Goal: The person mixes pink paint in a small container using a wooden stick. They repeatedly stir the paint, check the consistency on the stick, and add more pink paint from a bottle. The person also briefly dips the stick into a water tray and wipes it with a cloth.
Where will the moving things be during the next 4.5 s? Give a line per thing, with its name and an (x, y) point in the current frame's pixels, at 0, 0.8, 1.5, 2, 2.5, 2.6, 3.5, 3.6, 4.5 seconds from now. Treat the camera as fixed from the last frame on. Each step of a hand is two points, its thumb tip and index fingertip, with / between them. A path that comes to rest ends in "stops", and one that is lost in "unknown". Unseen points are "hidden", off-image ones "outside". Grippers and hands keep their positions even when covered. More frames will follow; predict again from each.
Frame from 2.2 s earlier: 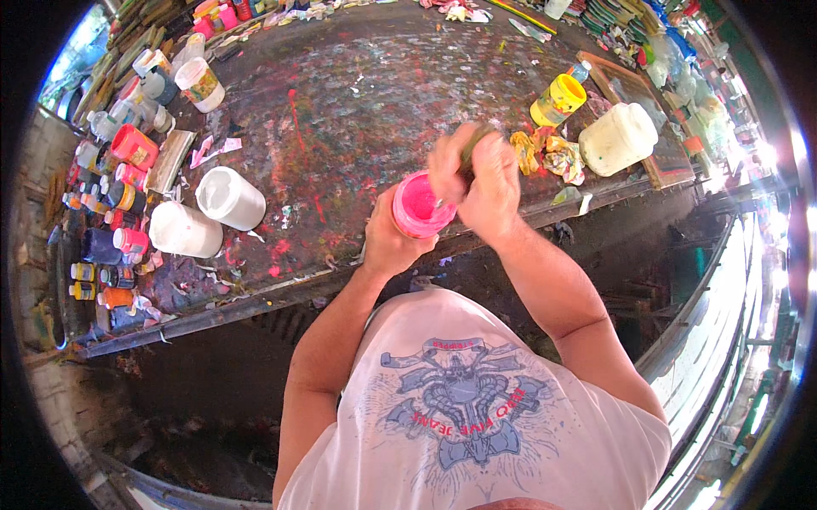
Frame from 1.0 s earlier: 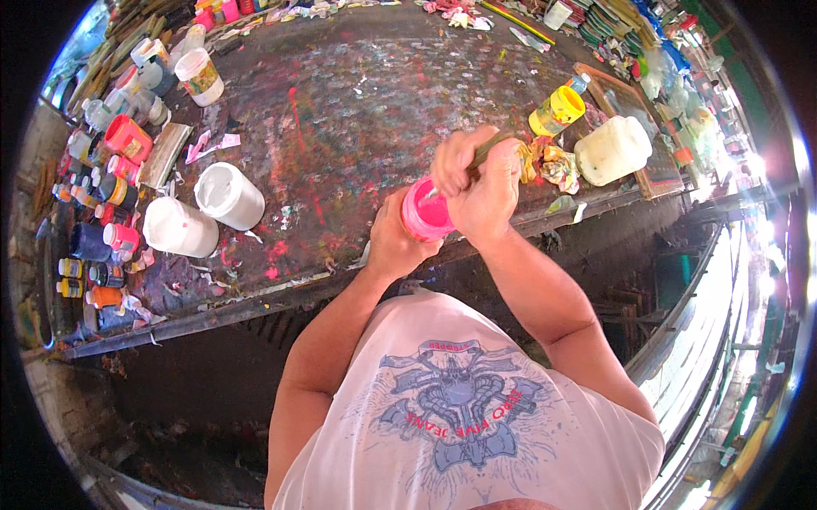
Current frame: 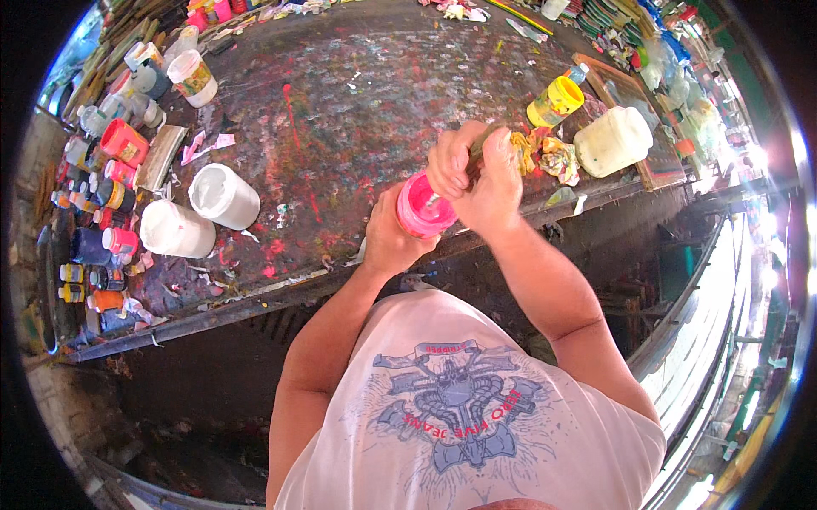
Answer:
wooden stirring stick: (460, 172) (478, 154) (476, 156) (470, 167) (467, 164) (464, 173) (469, 181) (482, 167) (480, 173)
right hand: (511, 125)/(467, 162) (522, 120)/(472, 154) (530, 121)/(479, 151) (519, 126)/(467, 163) (515, 131)/(469, 158) (502, 132)/(461, 170) (520, 150)/(470, 180) (522, 144)/(474, 174) (522, 132)/(474, 174)

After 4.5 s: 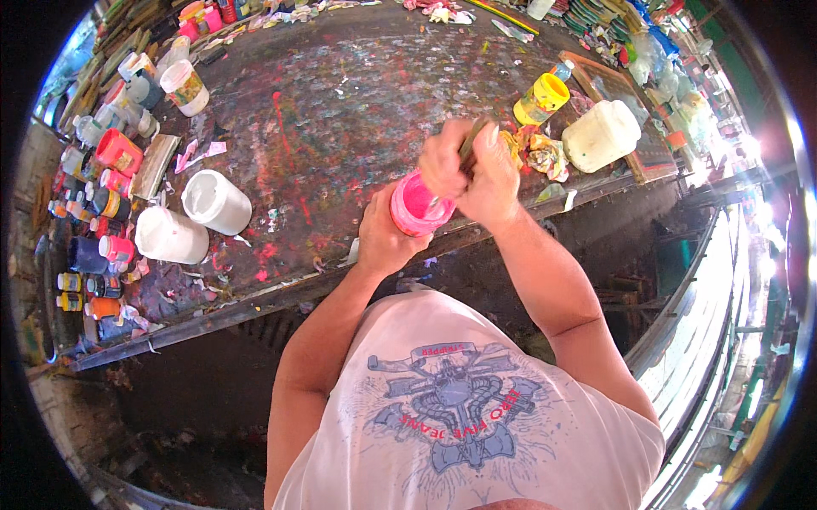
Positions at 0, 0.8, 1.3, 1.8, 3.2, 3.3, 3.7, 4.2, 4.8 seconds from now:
pink paint jar: (420, 204) (435, 204) (431, 211) (434, 206) (428, 212) (435, 205) stops
wooden stirring stick: (460, 166) (493, 157) (482, 176) (489, 162) (476, 174) (494, 158) (494, 155) (494, 170) (507, 161)
left hand: (428, 229)/(408, 181) (442, 231)/(427, 185) stops
right hand: (499, 123)/(455, 168) (532, 148)/(481, 175) (529, 148)/(478, 183) (535, 152)/(477, 176) (522, 148)/(468, 178) (531, 141)/(479, 171) (539, 147)/(481, 168) (542, 137)/(490, 181) (570, 103)/(538, 128)

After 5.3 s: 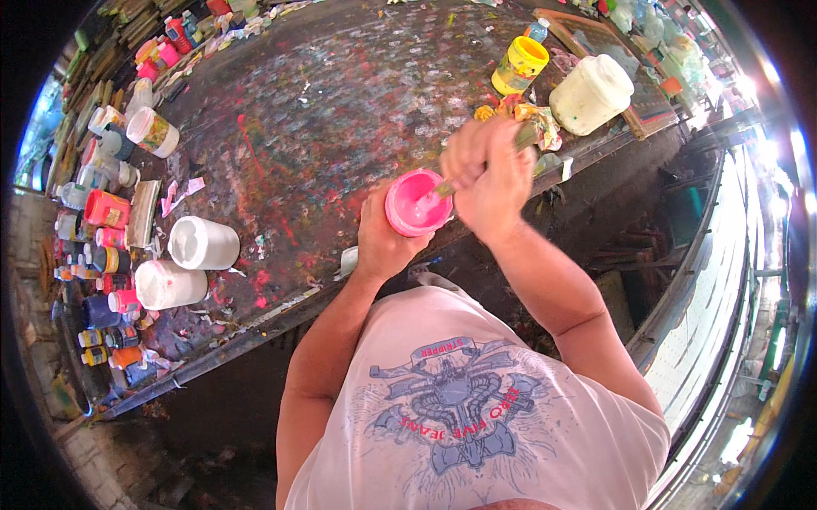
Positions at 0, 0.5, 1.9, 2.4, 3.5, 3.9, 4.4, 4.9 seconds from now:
pink paint jar: (419, 204) (415, 204) (415, 206) (415, 202) (408, 207) (410, 205) (416, 201) (406, 168)
wooden stirring stick: (465, 177) (477, 161) (425, 162) (476, 159) (462, 179) (458, 177) (460, 159) (452, 127)
left hand: (428, 229)/(404, 182) (425, 231)/(404, 184) (425, 228)/(401, 185) (425, 228)/(403, 181) (425, 235)/(400, 188) (426, 229)/(403, 185) (428, 228)/(404, 183) (425, 198)/(398, 150)
right hand: (516, 113)/(487, 158) (573, 88)/(533, 135) (449, 135)/(426, 170) (583, 82)/(533, 119) (527, 117)/(482, 151) (501, 126)/(443, 173) (515, 136)/(451, 177) (519, 79)/(452, 115)

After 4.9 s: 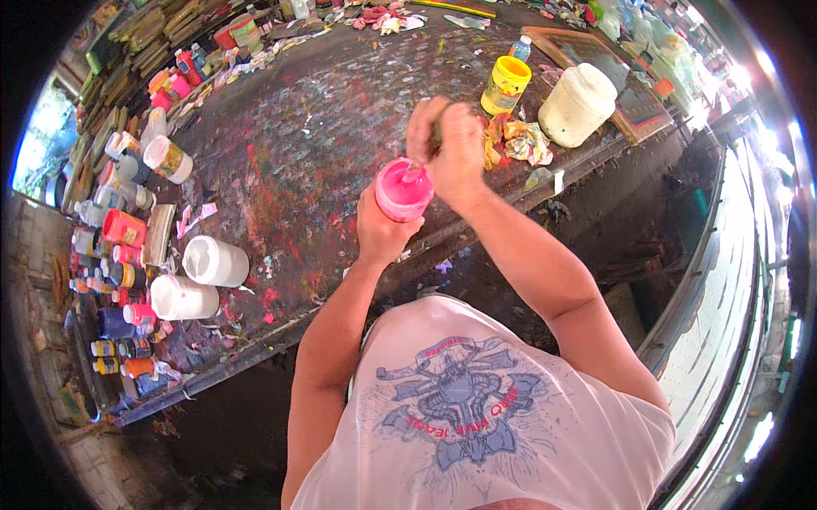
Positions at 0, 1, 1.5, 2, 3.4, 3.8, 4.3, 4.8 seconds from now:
wooden stirring stick: (428, 148) (433, 116) (454, 115) (481, 113) (504, 129) (530, 123) (570, 119) (619, 175)
left hand: (422, 219)/(394, 174) (445, 214)/(401, 129) (436, 213)/(402, 149) (406, 229)/(393, 166) (396, 212)/(414, 150) (380, 219)/(393, 162) (356, 220)/(388, 178) (336, 231)/(367, 190)
right hand: (481, 97)/(429, 137) outside/(417, 71) (519, 1)/(446, 72) outside/(528, 43) (513, 10)/(487, 89) (644, 11)/(593, 76) (728, 96)/(675, 125) (736, 184)/(696, 196)

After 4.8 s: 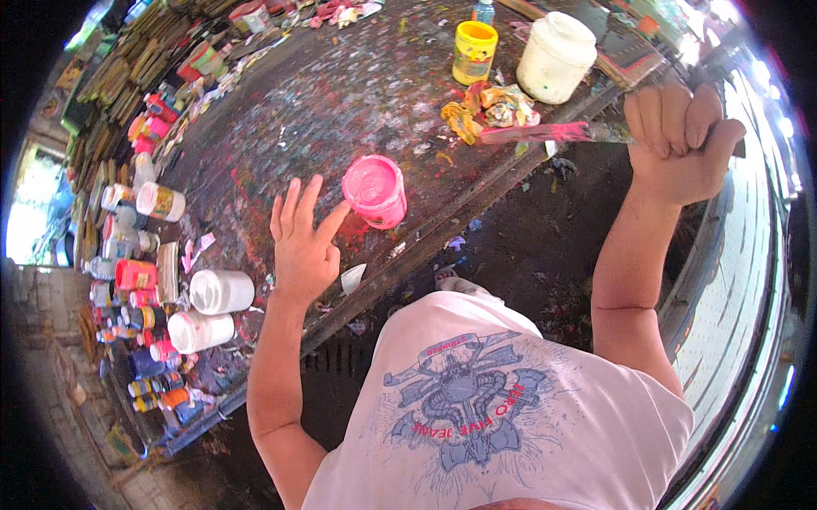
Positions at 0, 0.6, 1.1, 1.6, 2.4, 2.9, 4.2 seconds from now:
pink paint jar: (375, 191) (381, 185) (397, 117) (390, 72) (406, 65) stops
wooden stirring stick: (603, 133) (626, 259) (602, 224) (597, 214) (586, 217) (558, 196) (695, 140)
yellow paint jar: (474, 52) (474, 52) (474, 52) (474, 52) (479, 60) (339, 131) (226, 200)
left hand: (324, 240)/(342, 195) (406, 206)/(340, 169) (415, 133)/(350, 102) (407, 81)/(347, 71) (488, 84)/(437, 44) (364, 141)/(284, 143) (340, 221)/(260, 224)
right hand: (744, 128)/(699, 147) (667, 242)/(639, 254) (596, 212)/(593, 229) (587, 209)/(595, 220) (578, 211)/(581, 219) (551, 194)/(558, 200) (702, 164)/(692, 161)

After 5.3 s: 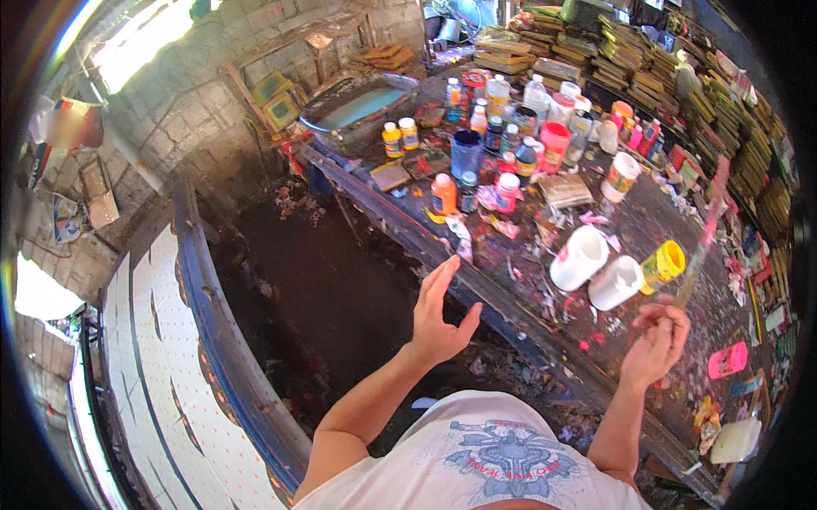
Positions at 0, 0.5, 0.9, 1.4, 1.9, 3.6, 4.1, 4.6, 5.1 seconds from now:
wooden stirring stick: (707, 237) (493, 157) (426, 110) (462, 92) (478, 131) (494, 239) (528, 383) (526, 297) (477, 249)
left hand: (475, 304)/(454, 263) (381, 263)/(351, 226) (332, 208)/(310, 175) (339, 168)/(327, 134) (342, 139)/(365, 123) (342, 128)/(341, 130) (348, 131)/(344, 130) (353, 134)/(351, 134) (360, 116)/(356, 115)
right hand: (668, 321)/(667, 310) (494, 233)/(486, 232) (424, 163)/(421, 158) (438, 139)/(450, 128) (417, 183)/(439, 173) (410, 288)/(437, 284) (435, 397)/(460, 398) (438, 333)/(464, 330) (405, 285)/(429, 281)

